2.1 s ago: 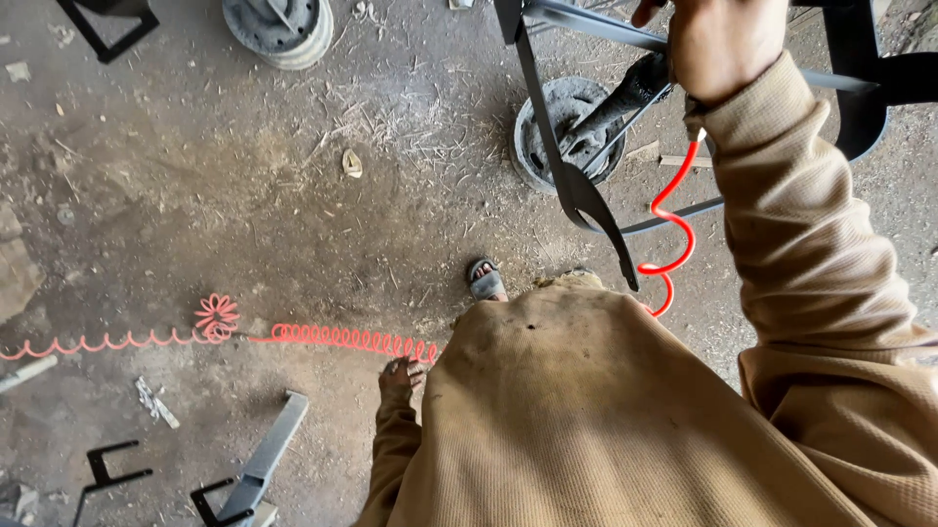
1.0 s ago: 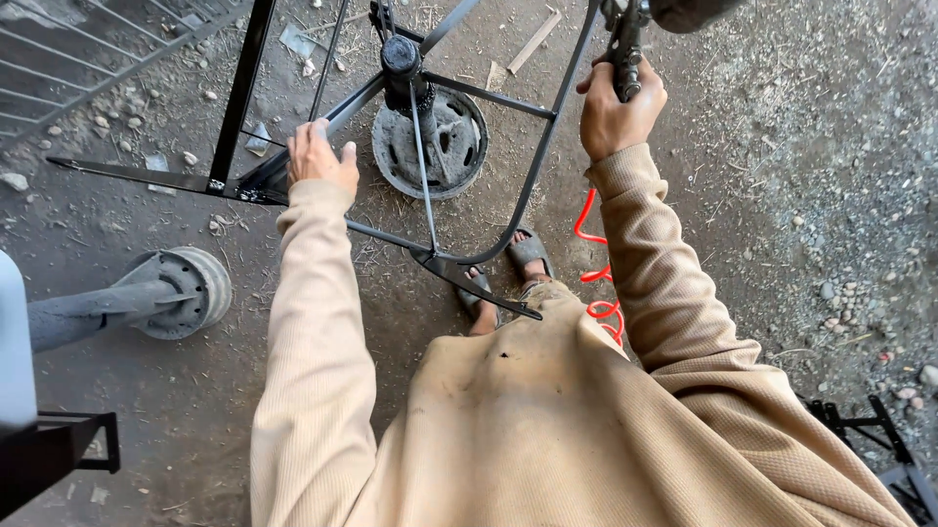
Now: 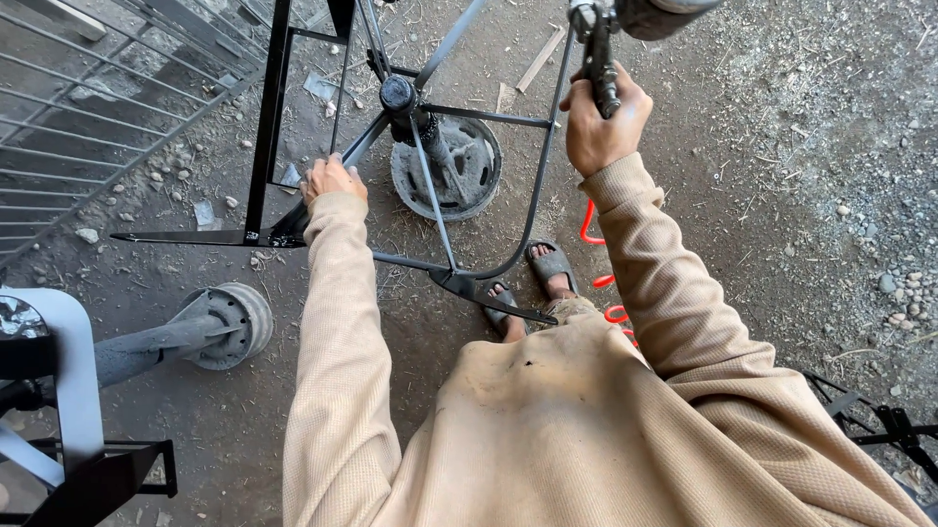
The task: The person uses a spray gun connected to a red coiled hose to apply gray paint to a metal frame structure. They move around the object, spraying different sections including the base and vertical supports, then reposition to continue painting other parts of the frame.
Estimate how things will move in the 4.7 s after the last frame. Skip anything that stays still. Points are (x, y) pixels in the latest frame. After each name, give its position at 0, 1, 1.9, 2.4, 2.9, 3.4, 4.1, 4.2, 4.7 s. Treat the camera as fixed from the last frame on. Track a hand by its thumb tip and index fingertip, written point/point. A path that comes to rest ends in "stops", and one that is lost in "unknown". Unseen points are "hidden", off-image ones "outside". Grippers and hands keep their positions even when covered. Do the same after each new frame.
paint spray gun with metal cup: (613, 29) (645, 24) (780, 28) outside (872, 50) (885, 41) (719, 0) (645, 14) (630, 30)
red coiled air hose: (610, 300) (627, 288) (657, 318) (698, 300) (895, 248) (930, 213) (610, 299) (587, 310) (589, 281)
gray and black metal frame: (397, 102) (395, 99) (397, 96) (392, 97) (364, 121) (344, 136) (364, 128) (361, 125) (392, 108)
left hand: (352, 170)/(343, 160) (359, 177)/(346, 166) (364, 173)/(352, 172) (389, 159)/(368, 155) (493, 129)/(472, 143) (472, 171)/(456, 172) (437, 216)/(426, 215) (432, 220)/(420, 219) (431, 204)/(421, 205)
right hand: (584, 77)/(573, 87) (608, 71)/(593, 83) (715, 64)/(694, 77) (731, 49)/(712, 49) (835, 120)/(815, 121) (865, 116)/(839, 111) (707, 75)/(690, 85) (647, 82)/(636, 88) (629, 88)/(616, 94)

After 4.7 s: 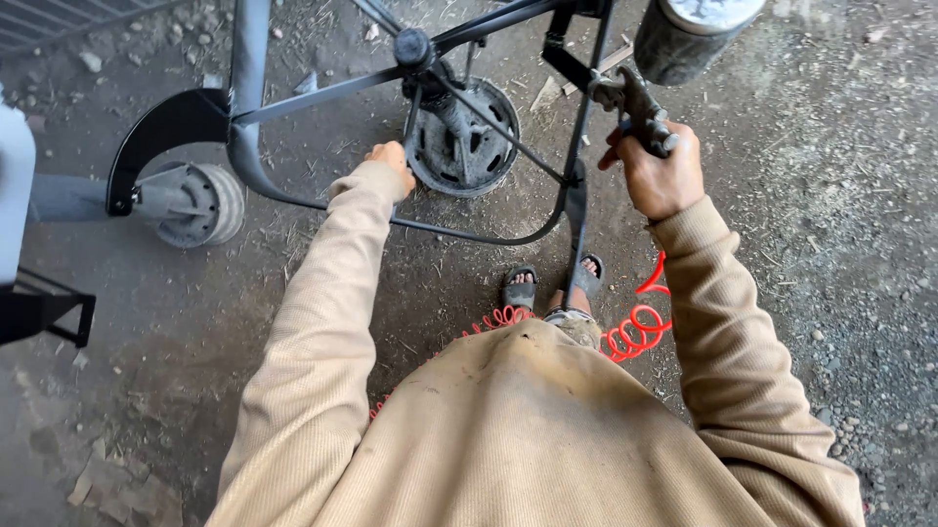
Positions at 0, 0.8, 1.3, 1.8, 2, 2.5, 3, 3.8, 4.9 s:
paint spray gun with metal cup: (645, 85) (818, 137) (872, 131) (917, 87) outside (852, 52) (769, 111) (727, 67) (708, 82)
red coiled air hose: (506, 316) (471, 335) (489, 311) (539, 304) (621, 325) (653, 284) (688, 254) (621, 268) (615, 271)
gray and black metal frame: (415, 56) (411, 48) (403, 56) (391, 49) (396, 41) (396, 41) (396, 41) (436, 119) hidden
left hand: (407, 172)/(398, 168) (404, 179)/(395, 168) (376, 179)/(374, 160) (338, 151)/(330, 139) (362, 352)/(359, 351) (475, 238)/(471, 226) unknown
right hand: (622, 144)/(607, 145) (759, 188)/(746, 189) (789, 178)/(783, 161) (859, 161)/(836, 134) (923, 113)/(870, 97) (806, 108)/(787, 109) (745, 146)/(730, 140) (709, 104)/(700, 113) (692, 115)/(682, 120)

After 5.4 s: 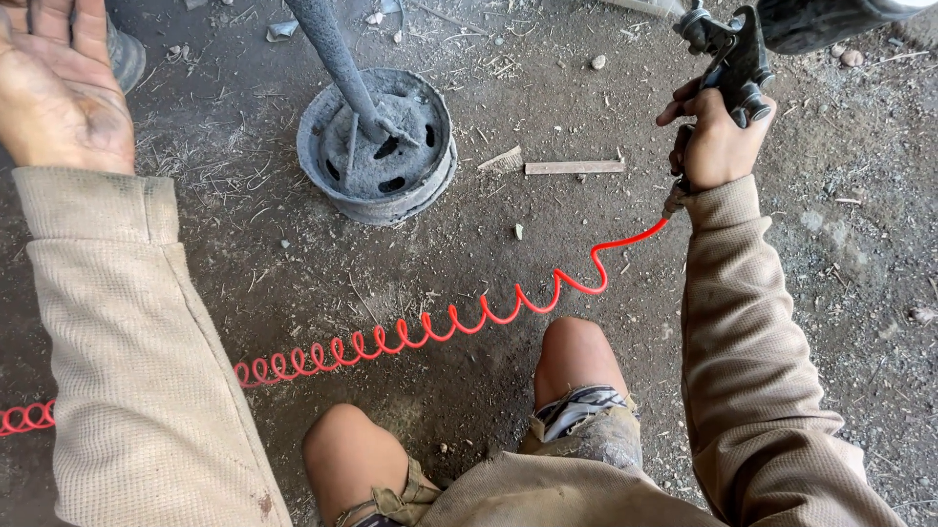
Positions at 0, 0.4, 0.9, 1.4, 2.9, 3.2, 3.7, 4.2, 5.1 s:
paint spray gun with metal cup: (747, 41) (666, 79) (746, 34) (640, 89) (692, 82) (680, 83) (683, 79) (697, 79) (794, 56)
red coiled air hose: (381, 340) (372, 357) (383, 326) (365, 355) (369, 357) (372, 364) (370, 363) (371, 362) (393, 359)
right hand: (692, 101)/(675, 105) (625, 141)/(608, 141) (695, 85)/(682, 93) (605, 151)/(584, 158) (643, 135)/(622, 138) (627, 148)/(611, 148) (631, 147)/(609, 147) (639, 149)/(618, 148) (706, 130)/(682, 118)

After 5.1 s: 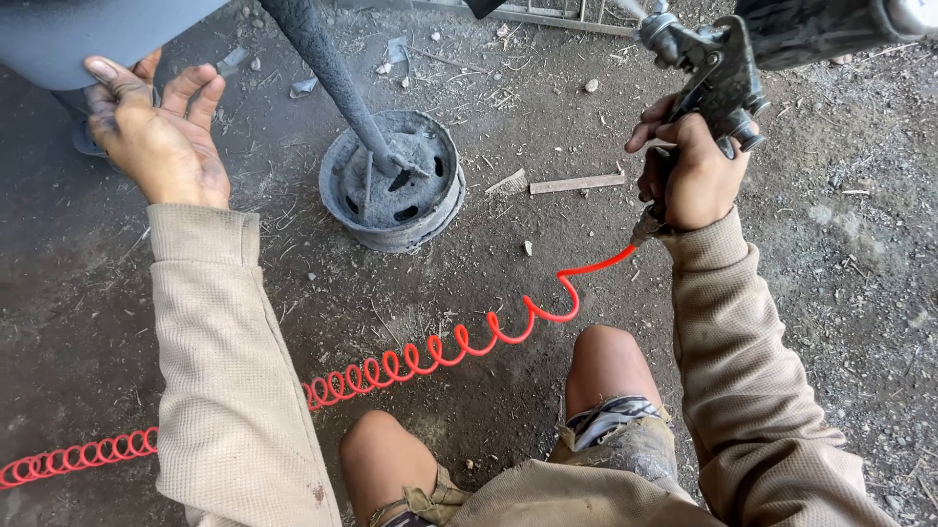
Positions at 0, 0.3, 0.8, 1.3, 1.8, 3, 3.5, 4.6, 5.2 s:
paint spray gun with metal cup: (736, 62) (694, 83) (722, 68) (782, 21) (698, 31) outside outside (755, 122) (763, 132)
red coiled air hose: (410, 360) (396, 378) (407, 378) (409, 368) (401, 387) (403, 418) (411, 415) (316, 403) (326, 392)
gray and black metal frame: (117, 22) (132, 4) (127, 5) outside outside outside outside outside outside
left hand: (91, 62)/(124, 59) (94, 64)/(120, 63) (95, 62)/(127, 67) (104, 61)/(133, 69) (107, 60)/(142, 70) (139, 59)/(180, 67) (143, 60)/(185, 67) outside outside
right hand: (671, 132)/(649, 124) (639, 160)/(617, 155) (657, 157)/(635, 151) (702, 111)/(682, 104) (645, 106)/(628, 109) outside (733, 120)/(699, 123) (693, 214)/(661, 191) (699, 210)/(674, 196)

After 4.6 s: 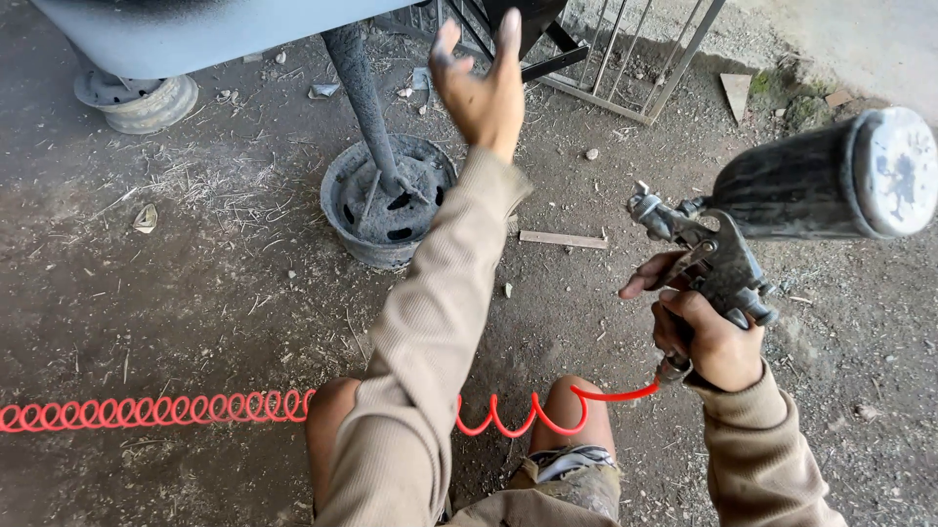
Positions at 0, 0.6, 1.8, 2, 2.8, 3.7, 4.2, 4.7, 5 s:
paint spray gun with metal cup: (728, 237) (734, 245) (719, 261) (718, 261) (686, 203) (768, 144) outside (839, 80) outside
red coiled air hose: (300, 405) (312, 396) (312, 402) (312, 401) (385, 450) (377, 436) (356, 406) (373, 428) (350, 398)
gray and black metal frame: (278, 18) outside (306, 7) (307, 4) (266, 34) (288, 11) (286, 6) outside outside
left hand: (508, 17)/(449, 18) outside outside outside (178, 120)/(215, 133) (132, 58)/(153, 63) (132, 61)/(158, 76) (157, 73)/(157, 63) (162, 73)/(157, 68)
right hand: (668, 300)/(645, 274) (673, 297)/(654, 280) (657, 315)/(641, 294) (657, 312)/(641, 295) (642, 272)/(617, 264) (700, 227)/(680, 228) (802, 188)/(755, 183) (748, 188)/(723, 191) (868, 111)/(816, 103)

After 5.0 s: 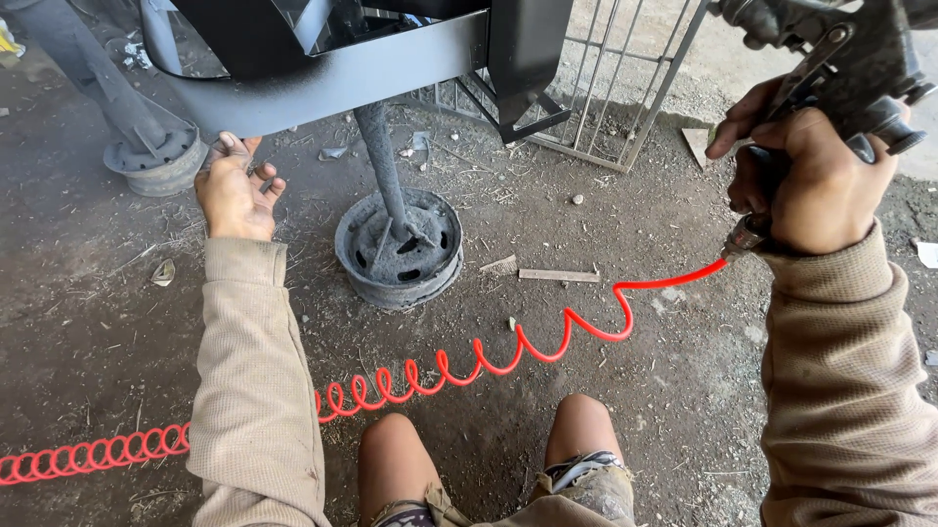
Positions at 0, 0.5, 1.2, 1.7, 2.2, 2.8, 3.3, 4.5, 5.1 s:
paint spray gun with metal cup: (865, 51) (742, 138) (818, 90) (824, 84) (899, 37) (859, 51) (924, 25) outside (860, 22)
red coiled air hose: (413, 378) (435, 416) (438, 396) (444, 400) (435, 379) (444, 383) (444, 375) (429, 353) (425, 375)
right hand: (772, 135)/(742, 133) (702, 208)/(687, 214) (755, 172)/(734, 143) (760, 160)/(739, 125) (811, 118)/(799, 136) (786, 128)/(769, 79) (827, 84)/(811, 96) (841, 38)/(811, 57) (776, 88)/(754, 90)

